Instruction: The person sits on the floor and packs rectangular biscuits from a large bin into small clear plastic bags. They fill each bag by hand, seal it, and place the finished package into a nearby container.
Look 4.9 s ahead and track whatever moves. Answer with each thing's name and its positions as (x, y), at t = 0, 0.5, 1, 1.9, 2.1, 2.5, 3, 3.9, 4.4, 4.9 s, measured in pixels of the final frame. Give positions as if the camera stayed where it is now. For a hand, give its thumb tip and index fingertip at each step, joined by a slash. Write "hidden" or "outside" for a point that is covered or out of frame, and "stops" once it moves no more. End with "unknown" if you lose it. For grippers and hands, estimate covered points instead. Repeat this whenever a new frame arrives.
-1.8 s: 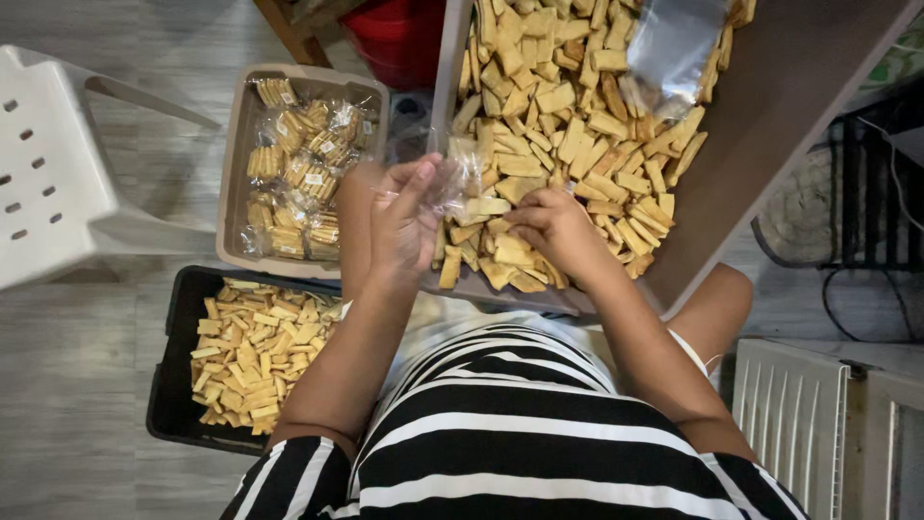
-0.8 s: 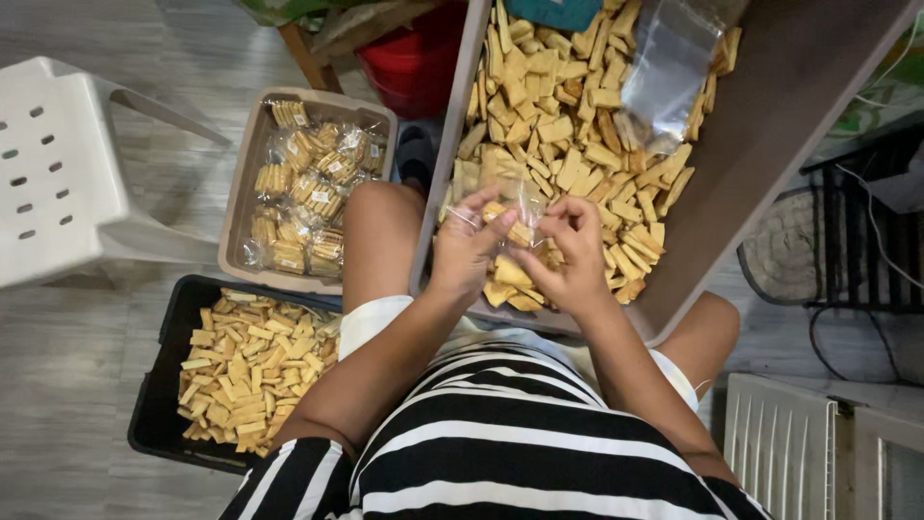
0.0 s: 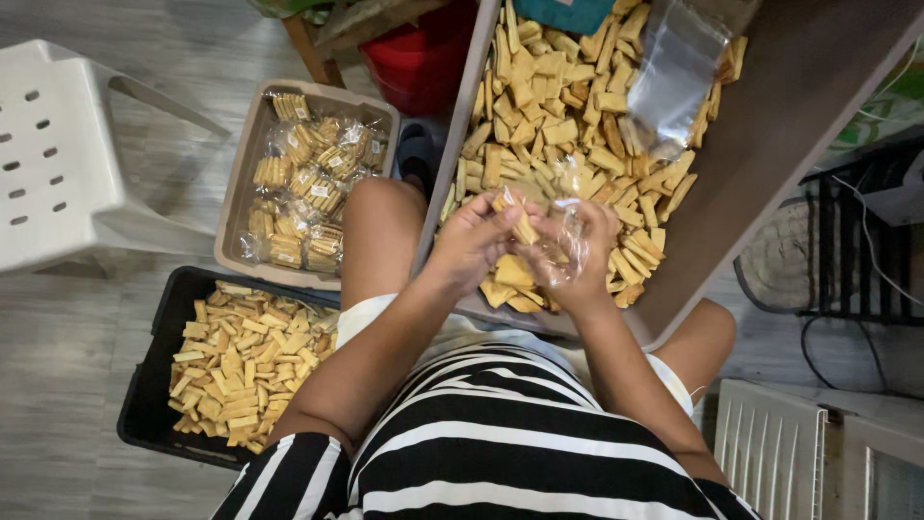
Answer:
clear plastic bag: (546, 228) (452, 157) (517, 200) (529, 215) (499, 187) (476, 177) (478, 177) (491, 182) (493, 188) (515, 207)
small stack of biscuits: (515, 220) (427, 176) (480, 213) hidden hidden hidden hidden hidden hidden hidden
rectangular biscuit: hidden hidden (541, 208) (499, 211) (466, 187) (446, 185) (449, 182) (460, 191) (462, 192) (479, 202)
rectangular biscuit: hidden hidden hidden hidden hidden hidden hidden hidden (588, 285) (617, 284)
left hand: (509, 210)/(519, 194) (417, 168)/(407, 163) (467, 198)/(469, 186) (493, 212)/(500, 196) (461, 191)/(466, 174) (435, 187)/(438, 169) (435, 187)/(438, 168) (448, 193)/(451, 177) (451, 195)/(454, 180) (466, 207)/(475, 189)
right hand: (527, 248)/(547, 215) (515, 237)/(513, 225) (551, 228)/(557, 212) (536, 232)/(538, 222) (557, 206)/(557, 194) (541, 218)/(546, 210) (549, 242)/(548, 226) (536, 298)/(554, 295) (590, 301)/(592, 273) (619, 300)/(628, 280)

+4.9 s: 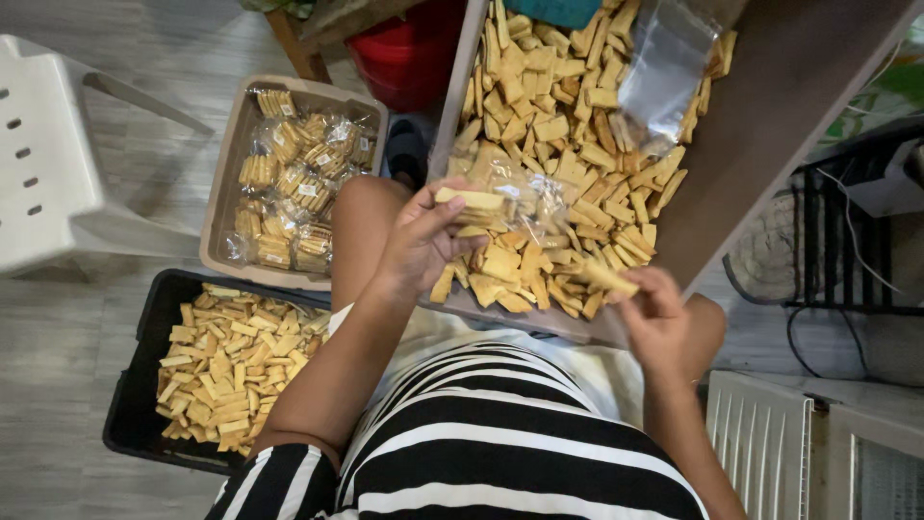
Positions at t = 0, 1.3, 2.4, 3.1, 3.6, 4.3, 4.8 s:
clear plastic bag: (505, 202) (557, 237) (501, 201) (557, 240) (570, 260) (497, 208) (501, 216)
rectangular biscuit: (608, 279) (533, 223) (471, 199) hidden hidden hidden hidden
rectangular biscuit: hidden hidden hidden (562, 224) (547, 243) (466, 189) (470, 195)
rectangular biscuit: hidden hidden hidden hidden hidden (506, 256) (570, 221)
left hand: (456, 202)/(464, 184) (528, 249)/(539, 223) (477, 209)/(476, 187) (514, 234)/(523, 218) (535, 261)/(551, 229) (463, 201)/(469, 179) (468, 202)/(477, 185)
right hand: (609, 295)/(619, 275) (569, 259)/(570, 236) (537, 247)/(547, 219) (589, 246)/(607, 241) (571, 262)/(582, 260) (508, 268)/(511, 249) (573, 238)/(570, 222)

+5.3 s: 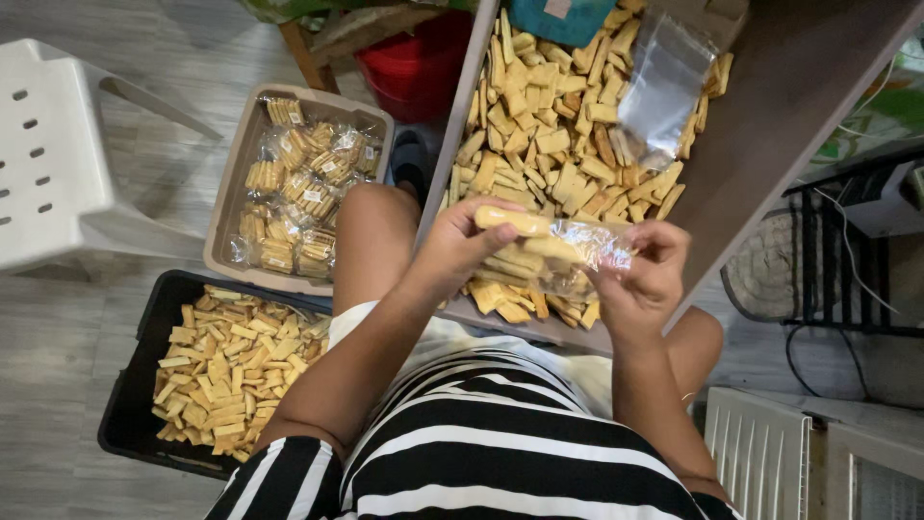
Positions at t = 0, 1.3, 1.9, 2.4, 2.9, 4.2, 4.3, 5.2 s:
clear plastic bag: (546, 246) (503, 204) (537, 238) (534, 251) (522, 245) (506, 222) (507, 224) (443, 190)
rectangular biscuit: (513, 221) (468, 180) hidden hidden hidden hidden hidden hidden
rectangular biscuit: hidden (602, 221) (545, 244) hidden hidden hidden hidden hidden
left hand: (510, 229)/(523, 215) (473, 207)/(470, 163) (510, 241)/(512, 192) (523, 264)/(530, 215) (509, 252)/(505, 197) (485, 224)/(471, 173) (489, 226)/(475, 174) (426, 196)/(401, 150)
right hand: (584, 262)/(598, 254) (617, 246)/(628, 227) (563, 257)/(564, 239) (550, 262)/(557, 249) (546, 277)/(530, 259) (565, 244)/(569, 231) (567, 245)/(569, 235) (580, 157)/(580, 129)

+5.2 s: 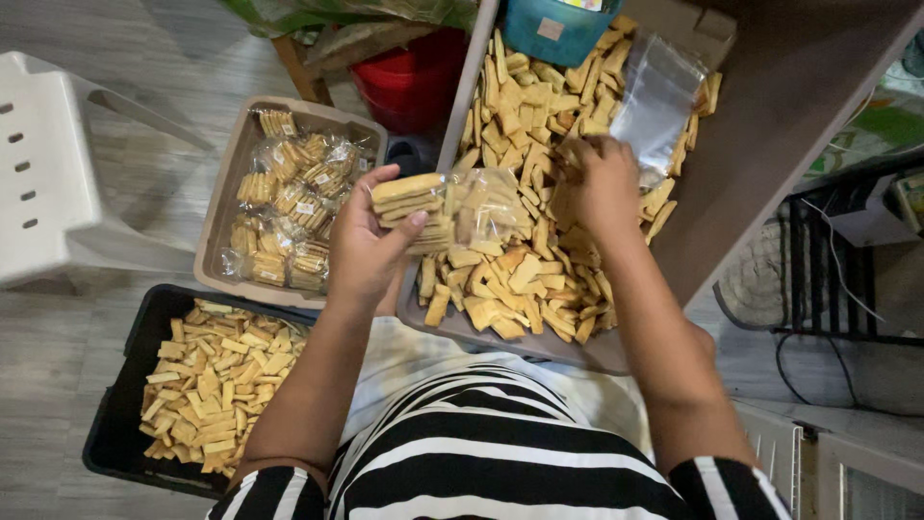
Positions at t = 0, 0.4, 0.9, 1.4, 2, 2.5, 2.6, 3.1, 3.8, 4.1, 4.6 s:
clear plastic bag: (440, 211) (465, 219) (524, 248) (523, 250) (509, 258) (539, 297) (539, 295) (547, 289) (543, 279) (540, 274) (538, 269)
rectangular biscuit: hidden (577, 187) (561, 253) (532, 265) hidden hidden hidden hidden hidden hidden hidden
left hand: (423, 217)/(398, 172) (444, 223)/(423, 177) (508, 255)/(497, 199) (512, 265)/(504, 203) (514, 271)/(508, 214) (519, 291)/(524, 216) (522, 291)/(527, 217) (526, 281)/(537, 217) (528, 274)/(547, 224) (524, 269)/(541, 221) (524, 275)/(535, 223)
right hand: (575, 176)/(574, 149) (591, 216)/(599, 195) (586, 270)/(588, 251) (557, 287)/(556, 275) (532, 293)/(536, 275) (538, 345)/(549, 221) (531, 349)/(536, 229) (536, 335)/(541, 231) (534, 312)/(538, 223) (534, 305)/(537, 220) (535, 301)/(532, 223)

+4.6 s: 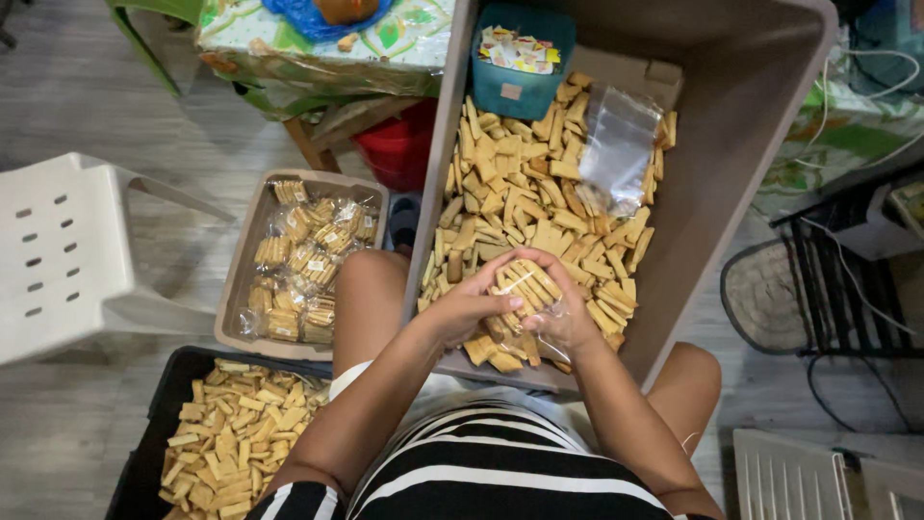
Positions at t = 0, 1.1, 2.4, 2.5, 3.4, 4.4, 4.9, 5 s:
clear plastic bag: (530, 296) (518, 322) (477, 274) (484, 279) (511, 294) (501, 332) (271, 256) (244, 263)
small white paper label: hidden hidden (563, 243) (552, 270) (502, 286) hidden hidden hidden
left hand: (516, 302)/(526, 255) (499, 336)/(500, 307) (444, 268)/(435, 238) (457, 269)/(451, 238) (506, 289)/(489, 253) (481, 298)/(486, 292) (235, 234)/(232, 234) (220, 239)/(213, 238)
right hand: (526, 325)/(522, 254) (552, 72)/(556, 50) (580, 241)/(583, 238) (574, 275)/(573, 272) (543, 309)/(524, 288) (535, 334)/(534, 288) (599, 193)/(604, 181) (591, 188)/(597, 180)

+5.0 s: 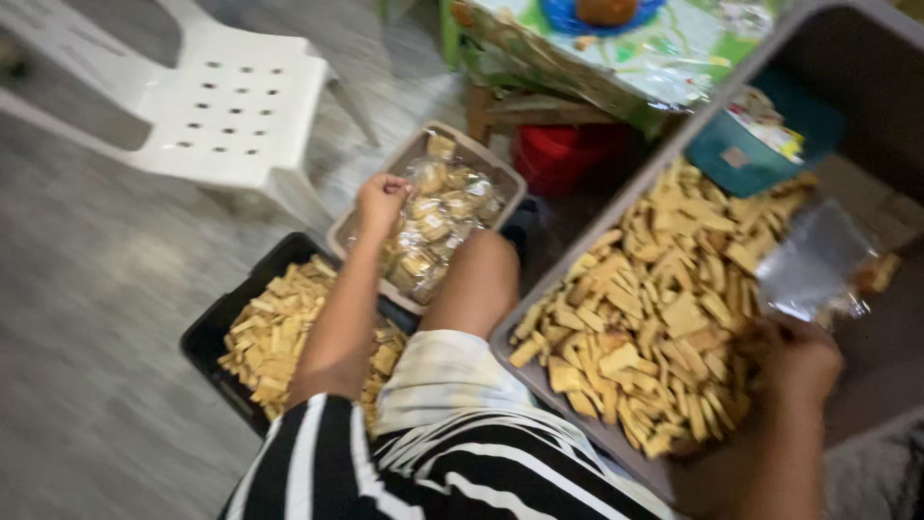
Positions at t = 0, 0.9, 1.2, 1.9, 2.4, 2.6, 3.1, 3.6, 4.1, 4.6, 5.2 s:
clear plastic bag: (401, 209) (425, 208) stops
clear plastic bag: (811, 267) (680, 395) (694, 426) (669, 382) (611, 327) (607, 318) (623, 318) (658, 338) (679, 367) (682, 376) (622, 285)
left hand: (411, 184)/(406, 181) (630, 382)/(625, 377) (636, 412)/(633, 391) (644, 362)/(636, 353) (593, 311)/(595, 307) (589, 310)/(592, 306) (605, 313)/(610, 311) (643, 336)/(646, 319) (675, 387)/(680, 367) (656, 335)/(674, 328) (586, 262)/(593, 249)
right hand: (766, 321)/(777, 316) (643, 371)/(647, 355) (636, 405)/(642, 402) (635, 381)/(696, 356) (692, 341)/(712, 332) (720, 364)/(729, 358) (680, 351)/(699, 345) (656, 375)/(677, 359) (665, 375)/(686, 356) (661, 376)/(687, 365) (625, 398)/(634, 387)

